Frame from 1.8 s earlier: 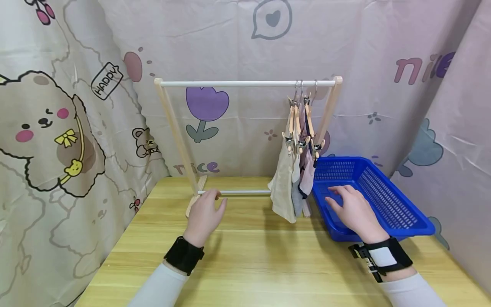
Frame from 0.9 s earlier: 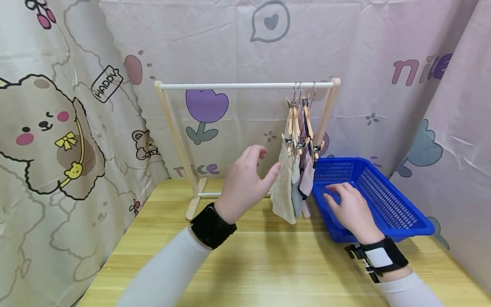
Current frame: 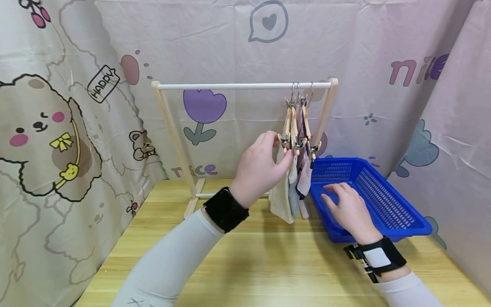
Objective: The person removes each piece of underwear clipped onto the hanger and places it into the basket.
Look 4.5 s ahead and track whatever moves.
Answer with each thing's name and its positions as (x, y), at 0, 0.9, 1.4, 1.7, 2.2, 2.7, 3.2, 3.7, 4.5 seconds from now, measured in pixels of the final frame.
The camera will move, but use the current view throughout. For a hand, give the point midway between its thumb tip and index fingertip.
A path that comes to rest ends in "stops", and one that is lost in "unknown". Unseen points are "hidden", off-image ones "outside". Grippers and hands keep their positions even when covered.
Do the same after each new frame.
cream underwear: (282, 192) (277, 189) (277, 189) (275, 189) (273, 178) (268, 165) (261, 161) (258, 169) (254, 180)
wooden clip hanger: (287, 125) (285, 123) (285, 122) (283, 123) (276, 119) (267, 113) (259, 120) (255, 131) (250, 143)
left hand: (289, 148) (285, 147) (285, 142) (282, 139) (274, 135) (263, 132) (252, 141) (248, 159) (236, 182)

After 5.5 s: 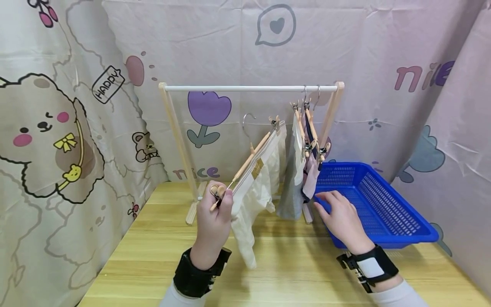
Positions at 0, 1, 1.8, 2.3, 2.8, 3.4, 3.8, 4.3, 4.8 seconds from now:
cream underwear: (254, 190) (235, 184) (237, 186) (237, 187) (236, 191) (233, 192) (236, 195) (242, 200) (248, 207)
wooden clip hanger: (252, 156) (225, 148) (227, 150) (227, 151) (228, 153) (225, 153) (227, 157) (235, 162) (242, 167)
left hand: (231, 196) (193, 182) (186, 185) (185, 187) (184, 187) (178, 188) (176, 189) (182, 193) (188, 189)
right hand: (322, 202) (327, 196) (302, 191) (290, 159) (283, 152) (283, 136) (292, 126) (299, 123) (304, 142)

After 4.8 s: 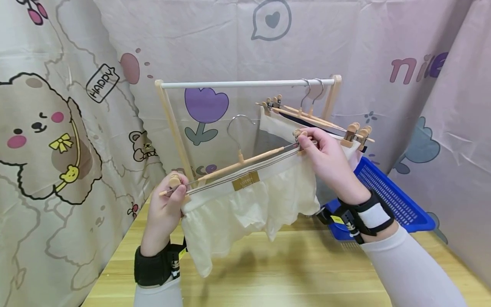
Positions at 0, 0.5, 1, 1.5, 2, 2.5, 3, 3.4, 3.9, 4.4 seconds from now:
cream underwear: (249, 203) (257, 207) (261, 210) (265, 215) (264, 217) (264, 218) (266, 220) (267, 221) (270, 221) (272, 221)
wooden clip hanger: (242, 163) (250, 165) (256, 168) (262, 174) (262, 178) (261, 180) (259, 185) (258, 187) stops
left hand: (189, 187) (196, 180) (200, 180) (207, 186) (210, 189) (209, 190) (210, 195) (211, 197) (216, 199) (219, 199)
right hand: (303, 137) (317, 142) (324, 149) (329, 159) (329, 165) (327, 169) (326, 172) stops

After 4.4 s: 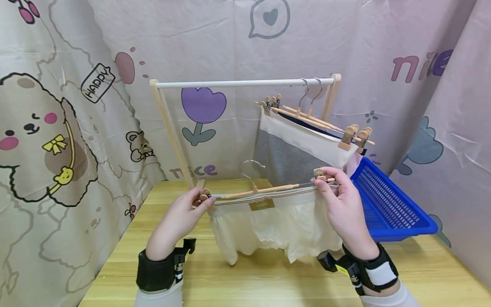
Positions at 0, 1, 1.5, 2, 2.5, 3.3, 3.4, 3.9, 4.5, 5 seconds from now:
cream underwear: (269, 224) (271, 225) (273, 227) stops
wooden clip hanger: (255, 192) (256, 192) (255, 196) (255, 200) stops
left hand: (215, 201) (249, 195) (261, 202) stops
right hand: (323, 176) (321, 177) (317, 179) (312, 183) (312, 185) (314, 185) (312, 184) (312, 189) stops

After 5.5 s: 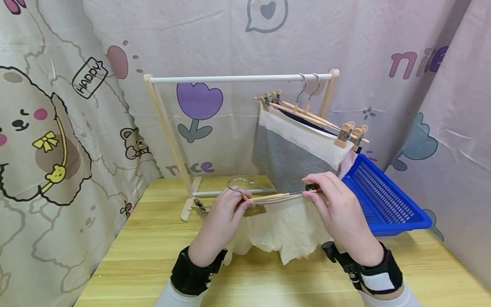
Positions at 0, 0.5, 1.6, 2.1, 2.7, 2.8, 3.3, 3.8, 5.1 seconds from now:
cream underwear: (272, 227) (271, 227) (271, 227) (270, 229) (271, 229) (271, 229) (259, 257) stops
right hand: (310, 189) (310, 188) (310, 190) (309, 189) (310, 191) (309, 190) (311, 192) (311, 192) (265, 212)

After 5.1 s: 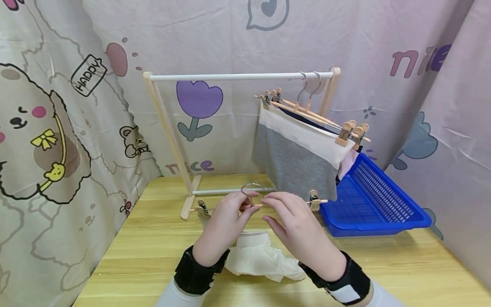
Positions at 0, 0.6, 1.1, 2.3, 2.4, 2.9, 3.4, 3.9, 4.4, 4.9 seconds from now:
wooden clip hanger: (259, 206) (260, 211) (262, 213) (263, 209) (263, 209) (269, 204) (271, 204) (273, 204) stops
left hand: (262, 205) (265, 207) (268, 209) (221, 188) (220, 188) (224, 193) (227, 191) (232, 191) (233, 191) (236, 192)
right hand: (266, 211) (263, 218) (265, 219) (269, 213) (270, 213) (276, 210) (278, 210) stops

